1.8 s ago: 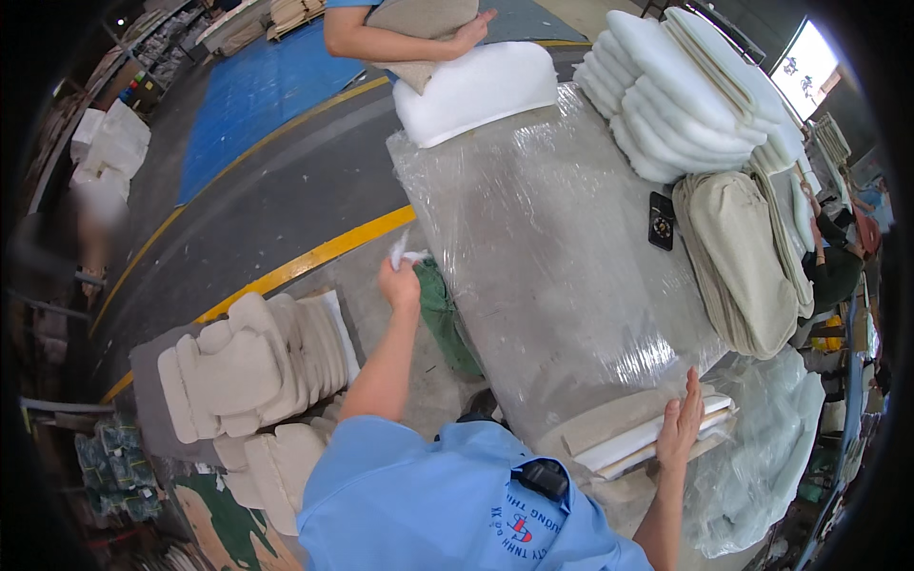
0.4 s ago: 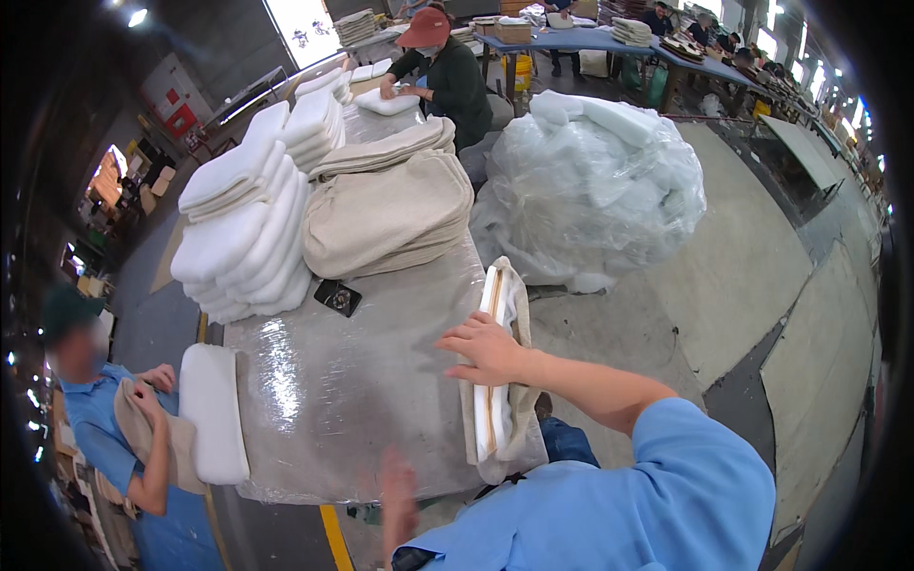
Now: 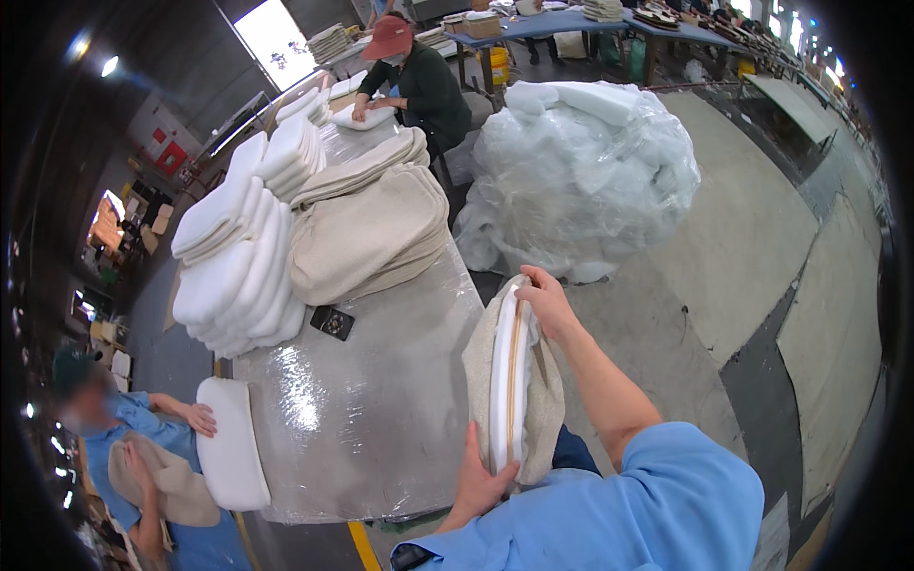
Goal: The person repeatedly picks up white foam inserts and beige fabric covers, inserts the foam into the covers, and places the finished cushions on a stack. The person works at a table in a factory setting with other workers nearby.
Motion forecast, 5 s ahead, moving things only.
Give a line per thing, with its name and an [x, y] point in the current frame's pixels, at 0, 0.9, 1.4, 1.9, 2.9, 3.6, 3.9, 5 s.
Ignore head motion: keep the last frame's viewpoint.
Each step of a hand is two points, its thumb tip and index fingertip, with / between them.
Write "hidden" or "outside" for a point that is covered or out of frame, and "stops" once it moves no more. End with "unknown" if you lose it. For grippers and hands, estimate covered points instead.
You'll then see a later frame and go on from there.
beige cushion with foam insert: [513, 378] [485, 380] [490, 364] [489, 352] [473, 340] [463, 337] [454, 329] [440, 336]
left hand: [518, 462]/[471, 420] [479, 355]/[453, 326] [466, 285]/[470, 281] [466, 279]/[472, 274] [454, 296]/[463, 296] [445, 306]/[453, 309] [437, 323]/[443, 323] [419, 277]/[428, 283]
right hand: [520, 282]/[524, 259] [484, 303]/[480, 289] [484, 292]/[482, 295] [472, 290]/[476, 302] [457, 313]/[471, 311] [460, 285]/[435, 299] [429, 282]/[415, 287] [417, 257]/[418, 250]

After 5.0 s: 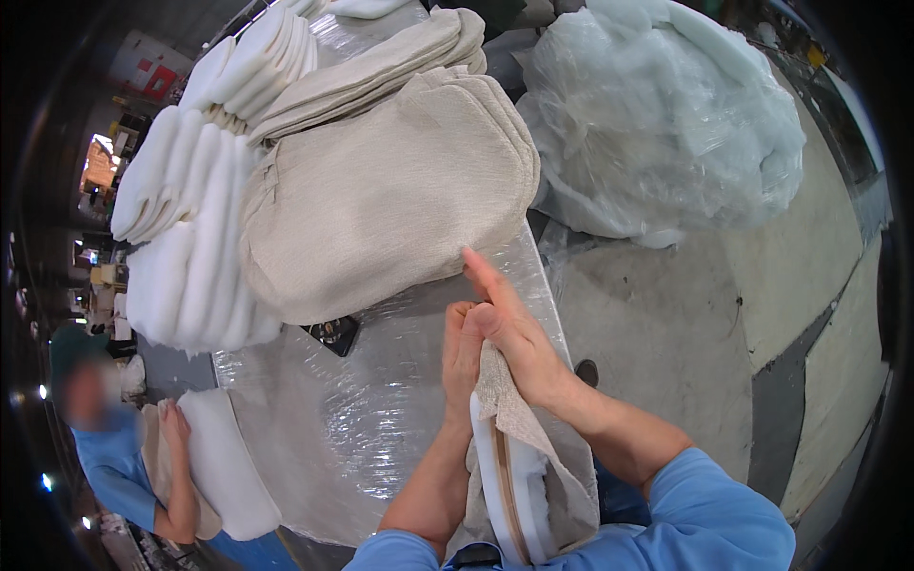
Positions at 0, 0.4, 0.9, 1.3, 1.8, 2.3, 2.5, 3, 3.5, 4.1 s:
beige cushion with foam insert: [514, 457] [507, 458] [519, 458] [515, 471] [490, 471] [492, 463] [494, 485] [493, 471] [486, 481] [492, 499]
left hand: [472, 313]/[486, 316] [478, 393]/[480, 336] [504, 363]/[512, 347] [476, 387]/[488, 372] [457, 408]/[474, 413] [456, 454]/[470, 449] [452, 470]/[465, 463] [440, 511]/[450, 507] [446, 492]/[459, 488] [448, 449]/[459, 445]
right hand: [482, 307]/[472, 255] [524, 409]/[515, 338] [512, 365]/[509, 359] [486, 416]/[486, 403] [487, 455]/[489, 435] [461, 326]/[438, 370] [455, 371]/[423, 386] [496, 384]/[457, 402] [458, 340]/[441, 377] [438, 398]/[426, 387]

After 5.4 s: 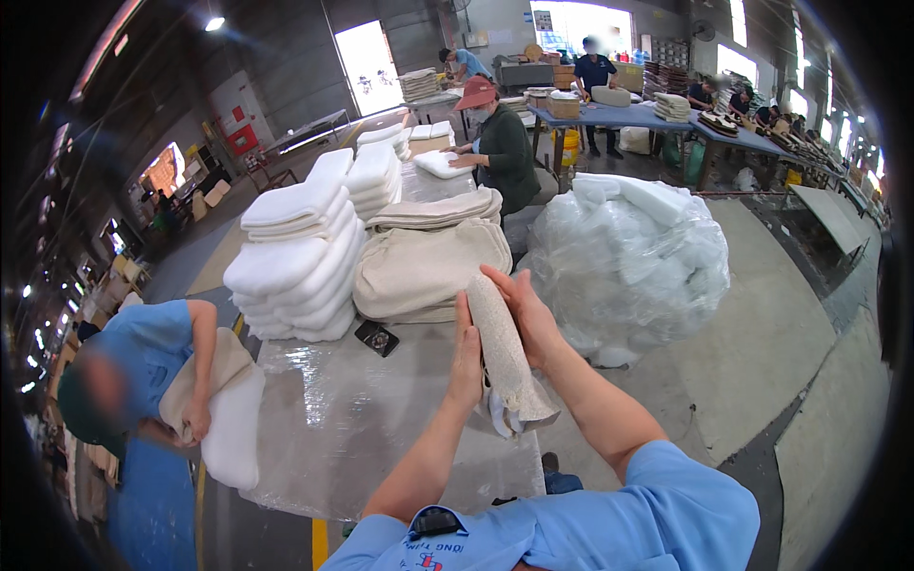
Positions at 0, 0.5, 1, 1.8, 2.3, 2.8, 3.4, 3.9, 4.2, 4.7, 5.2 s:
beige cushion with foam insert: [504, 357] [502, 368] [508, 418] [514, 435] [510, 446] [506, 433] [489, 374] [511, 379] [526, 339] [512, 342] [450, 404]
left hand: [468, 324]/[464, 293] [462, 312]/[465, 282] [475, 328]/[483, 297] [490, 330]/[489, 300] [488, 342]/[491, 301] [486, 395]/[476, 341] [460, 334]/[451, 298] [478, 302]/[480, 285] [512, 362]/[509, 325] [499, 368]/[500, 364] [400, 446]/[379, 410]
right hand: [521, 269]/[480, 270] [512, 290]/[476, 274] [538, 300]/[492, 286] [534, 319]/[484, 283] [543, 353]/[503, 307] [523, 393]/[499, 348] [485, 299]/[470, 281] [501, 317]/[483, 293] [542, 284]/[503, 277] [538, 279]/[500, 275] [479, 346]/[466, 338]

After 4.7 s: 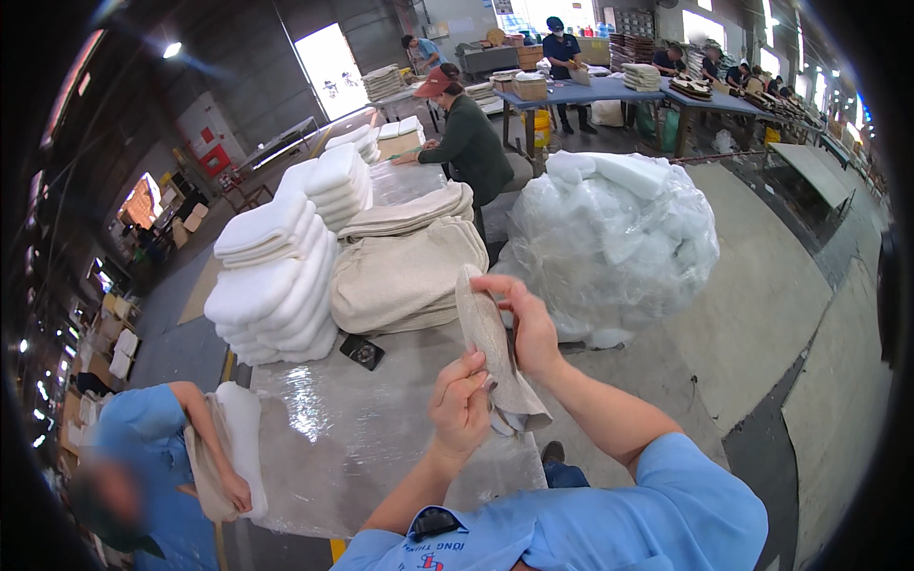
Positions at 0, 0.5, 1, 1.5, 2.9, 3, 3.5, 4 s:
beige cushion with foam insert: [494, 354] [438, 421] [441, 483] [453, 483] [445, 494] [446, 489] [426, 488] [439, 490]
left hand: [484, 381]/[484, 378] [395, 465]/[370, 432] [351, 534]/[365, 520] [363, 539]/[376, 526] [453, 491]/[442, 490] [456, 483]/[436, 486] [403, 490]/[404, 486] [484, 551]/[449, 556]
right hand: [514, 284]/[475, 283] [459, 362]/[447, 352] [508, 397]/[499, 415] [517, 409]/[504, 425] [418, 478]/[403, 475] [422, 470]/[409, 471] [428, 444]/[421, 425] [375, 406]/[387, 412]

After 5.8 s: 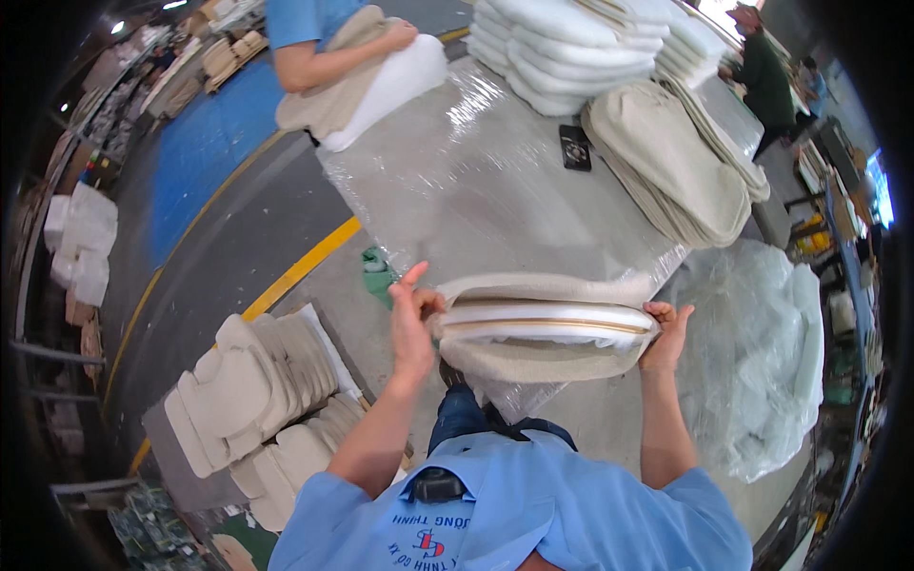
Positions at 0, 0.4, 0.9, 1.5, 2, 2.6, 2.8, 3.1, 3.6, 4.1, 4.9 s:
beige cushion with foam insert: [543, 328] [563, 269] [560, 276] [504, 271] [500, 287] [584, 282] [552, 277] [469, 296] [355, 379] [333, 423] [333, 423]
left hand: [394, 279]/[425, 267] [428, 261]/[450, 246] [457, 278]/[456, 259] [423, 278]/[439, 267] [415, 288]/[431, 281] [425, 324]/[456, 315] [398, 336]/[419, 325] [323, 401]/[324, 396] [329, 494]/[341, 484] [318, 497]/[329, 496] [283, 476]/[283, 477]
right hand: [683, 299]/[653, 304] [692, 245]/[666, 250] [692, 239]/[665, 239] [672, 278]/[661, 260] [648, 285]/[641, 284] [684, 268]/[653, 265] [659, 228]/[634, 235] [498, 296]/[494, 278] [219, 440]/[200, 429] [368, 408]/[365, 393] [390, 423]/[396, 408]

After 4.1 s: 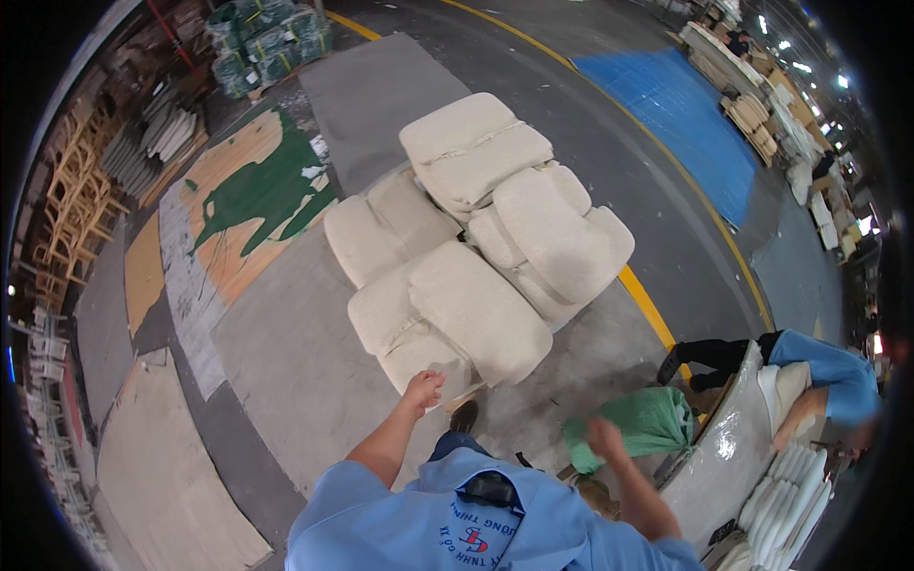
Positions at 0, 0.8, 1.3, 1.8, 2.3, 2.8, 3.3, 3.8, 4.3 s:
white foam insert: [811, 504] [811, 504] [811, 504] [811, 504] [811, 504] [810, 507] [795, 532] [658, 529] [648, 528]
left hand: [447, 369]/[436, 368] [468, 319]/[453, 306] [568, 401]/[566, 394] [619, 472]/[617, 459] [647, 499]/[646, 484] [658, 490]/[651, 476] [640, 490]/[631, 477] [713, 459]/[698, 475] [692, 478]/[675, 477]
right hand: [575, 434]/[583, 424] [575, 468]/[579, 463] [539, 566]/[530, 568] outside [789, 558]/[786, 555] unknown

